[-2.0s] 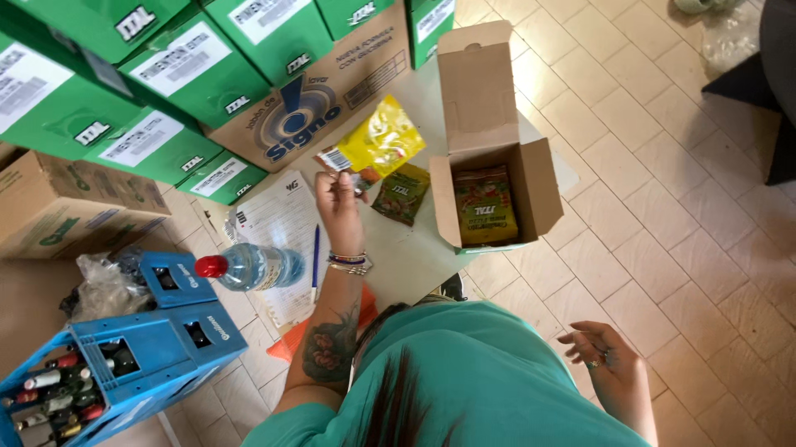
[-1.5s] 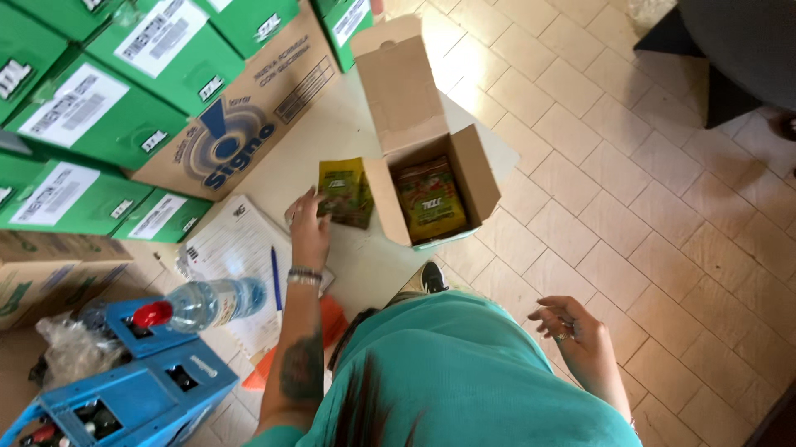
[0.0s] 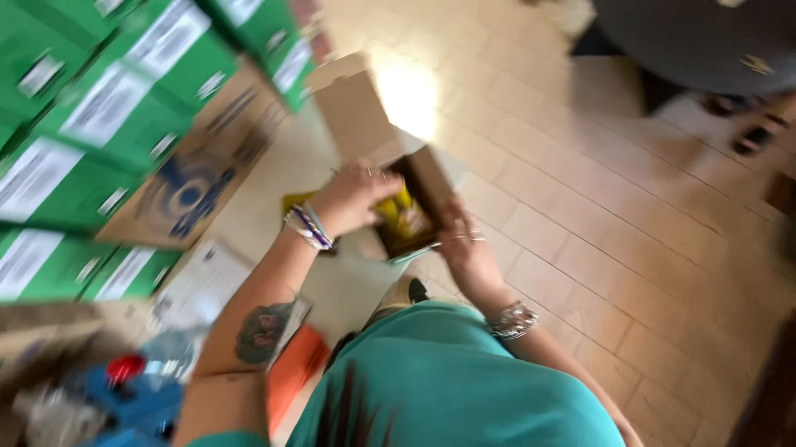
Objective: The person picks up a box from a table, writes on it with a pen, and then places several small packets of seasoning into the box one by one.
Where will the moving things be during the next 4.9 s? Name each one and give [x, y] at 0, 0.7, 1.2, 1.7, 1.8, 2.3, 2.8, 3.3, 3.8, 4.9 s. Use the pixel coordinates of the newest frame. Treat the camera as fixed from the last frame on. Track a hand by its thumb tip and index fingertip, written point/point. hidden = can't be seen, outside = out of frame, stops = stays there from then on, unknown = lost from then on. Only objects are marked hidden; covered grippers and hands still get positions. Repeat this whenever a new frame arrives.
open green cardboard box: [400, 199] [400, 199] [407, 206] [414, 209] [420, 200] [418, 202] [404, 214] [402, 218] [407, 217] [394, 182]
bunch of yellow seasoning packets: [398, 214] [294, 200] [282, 210] [282, 210] [282, 210] hidden hidden hidden hidden hidden
bunch of yellow seasoning packets: hidden [403, 217] [414, 233] [418, 238] [424, 227] [316, 186] [291, 263] stops
bunch of yellow seasoning packets: hidden hidden hidden hidden hidden [407, 219] [407, 219] hidden hidden [290, 213]
left hand: [379, 216]/[399, 192] [310, 191]/[289, 186] [426, 207]/[422, 202] [429, 238]/[427, 212] [426, 240]/[432, 207] [318, 194]/[295, 203] [272, 225]/[222, 226] [414, 210]/[420, 192] [418, 201]/[420, 201] [266, 227]/[256, 233]
right hand: [436, 245]/[442, 227] [435, 250]/[446, 244] [439, 258]/[442, 265] [442, 261]/[442, 267] [443, 261]/[441, 266] [443, 259]/[439, 257] [436, 273]/[429, 270] [429, 286]/[423, 283] [432, 283]/[427, 279] [421, 236]/[429, 223]

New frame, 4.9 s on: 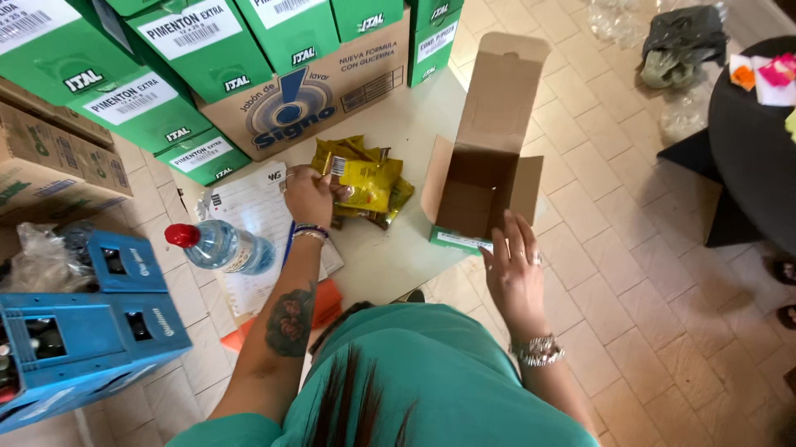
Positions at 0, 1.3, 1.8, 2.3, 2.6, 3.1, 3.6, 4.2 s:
bunch of yellow seasoning packets: [358, 178] [335, 175] stops
yellow seasoning packet: hidden [426, 336] [430, 364] [454, 336] [475, 340] [517, 358] [613, 424] [525, 381]
left hand: [332, 180]/[321, 181] [412, 368]/[407, 361] [434, 376]/[433, 351] [462, 394]/[459, 342] [469, 384]/[460, 332] [492, 406]/[495, 380] [518, 427]/[538, 359] [541, 373]/[541, 362]
right hand: [483, 249]/[496, 241] [439, 357]/[447, 338] [442, 383]/[462, 387] [457, 372]/[480, 382] [465, 387]/[482, 396] [501, 411]/[508, 421] outside [531, 424]/[544, 419]

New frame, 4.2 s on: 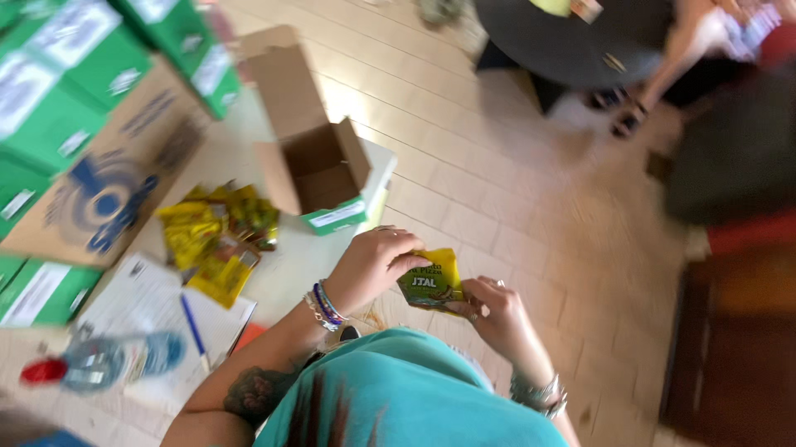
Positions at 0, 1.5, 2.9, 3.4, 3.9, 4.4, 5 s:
yellow seasoning packet: [430, 281] [313, 159] stops
yellow seasoning packet: hidden hidden [404, 198] [437, 209] [464, 224] [463, 208] [448, 183]
left hand: [427, 264]/[423, 257] [163, 217]/[126, 193] [387, 217]/[398, 194] [417, 218]/[407, 216] [444, 229]/[428, 223] [450, 224]/[429, 227] [442, 201]/[431, 213]

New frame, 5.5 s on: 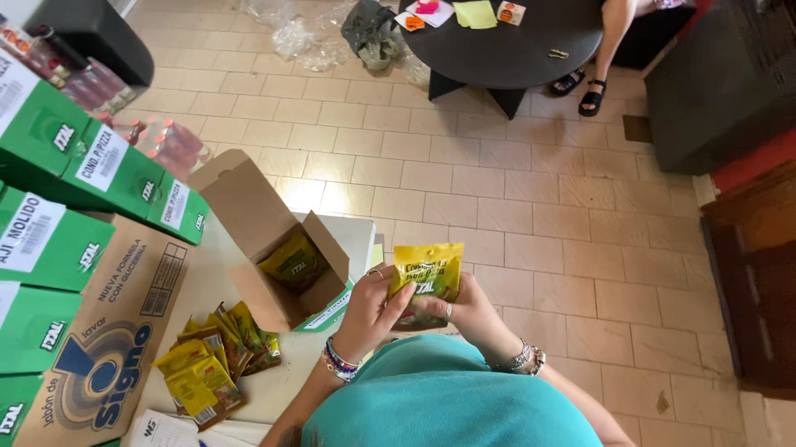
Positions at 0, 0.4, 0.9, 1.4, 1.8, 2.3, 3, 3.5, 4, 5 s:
yellow seasoning packet: [425, 283] [425, 301] [430, 298] [433, 293] [441, 282] [422, 276] [308, 262] [296, 270] stops
yellow seasoning packet: hidden hidden hidden hidden hidden hidden hidden [183, 396] [214, 377] [374, 305]
left hand: [415, 287]/[395, 320] [412, 296]/[396, 326] [422, 287]/[410, 303] [429, 288]/[413, 302] [432, 298]/[415, 306] [403, 276]/[393, 265] [293, 270]/[287, 273] [223, 292]/[211, 297] [217, 366]/[202, 388] [365, 267]/[355, 291]
right hand: [399, 309]/[407, 299] [413, 316]/[417, 308] [422, 298]/[428, 297] [426, 288]/[430, 284] [426, 295]/[433, 282] [424, 296]/[432, 281] [449, 283]/[446, 286] [508, 276]/[496, 246] unknown

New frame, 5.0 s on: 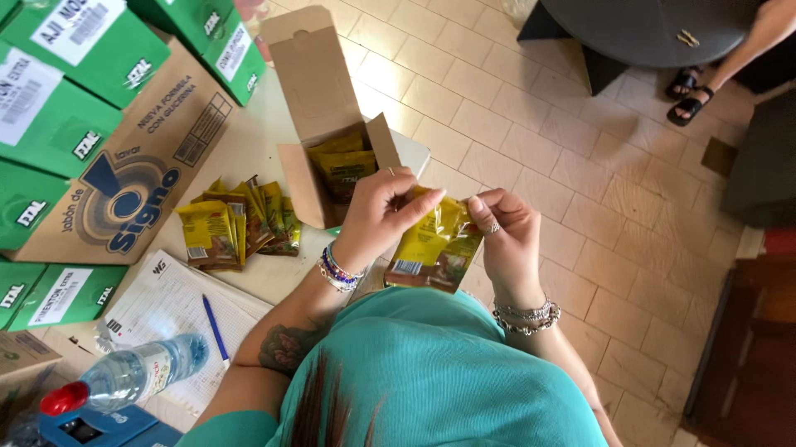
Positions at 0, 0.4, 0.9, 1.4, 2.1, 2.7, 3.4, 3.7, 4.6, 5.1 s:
yellow seasoning packet: [435, 242] [462, 222] [455, 235] [441, 210] [351, 181] [347, 183] [347, 183] [347, 183] hidden hidden
yellow seasoning packet: [210, 233] [210, 233] [210, 233] [210, 233] [210, 233] [210, 233] [201, 216] [254, 211] [347, 180] [352, 178]
yellow seasoning packet: hidden hidden hidden hidden hidden hidden hidden [184, 245] [216, 230] [231, 215]
left hand: [440, 199]/[417, 220] [458, 186]/[442, 202] [453, 176]/[441, 189] [433, 226]/[430, 208] [342, 173]/[342, 163] [250, 189]/[229, 158] [225, 225]/[183, 204] [221, 228]/[272, 190] [221, 239]/[207, 230] [261, 243]/[204, 223]
right hand: [470, 206]/[465, 212] [469, 211]/[480, 195] [480, 218]/[482, 232] [438, 230]/[434, 224] [530, 259]/[520, 259] [570, 292]/[560, 259] [514, 300]/[521, 285] [463, 231]/[457, 213] [372, 171]/[374, 172] [380, 180]/[370, 177]

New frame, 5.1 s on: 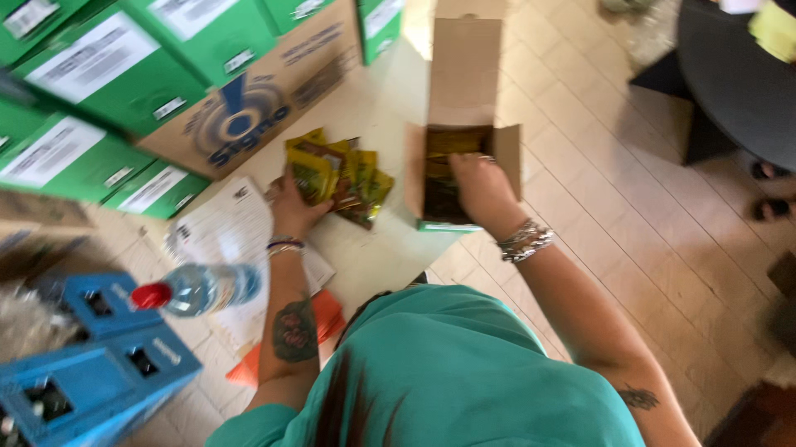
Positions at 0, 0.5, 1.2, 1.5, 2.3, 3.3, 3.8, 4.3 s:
yellow seasoning packet: [445, 176] [468, 182] hidden hidden hidden hidden hidden hidden
yellow seasoning packet: [312, 170] [294, 178] [510, 213] [508, 198] [488, 218] [442, 192] stops
yellow seasoning packet: hidden hidden [304, 190] [304, 190] [304, 190] [304, 190] [292, 184] [298, 172]
left hand: [333, 206]/[287, 169] [317, 206]/[273, 170] [525, 217]/[523, 159] [520, 179]/[509, 170] [505, 203]/[488, 192] [438, 165]/[381, 105] [301, 213]/[260, 182] [325, 196]/[272, 172]
right hand: [470, 187]/[462, 181] [486, 227]/[485, 227] [534, 233]/[528, 229] [556, 234]/[545, 229] [501, 235]/[507, 229] [620, 301]/[607, 295] unknown

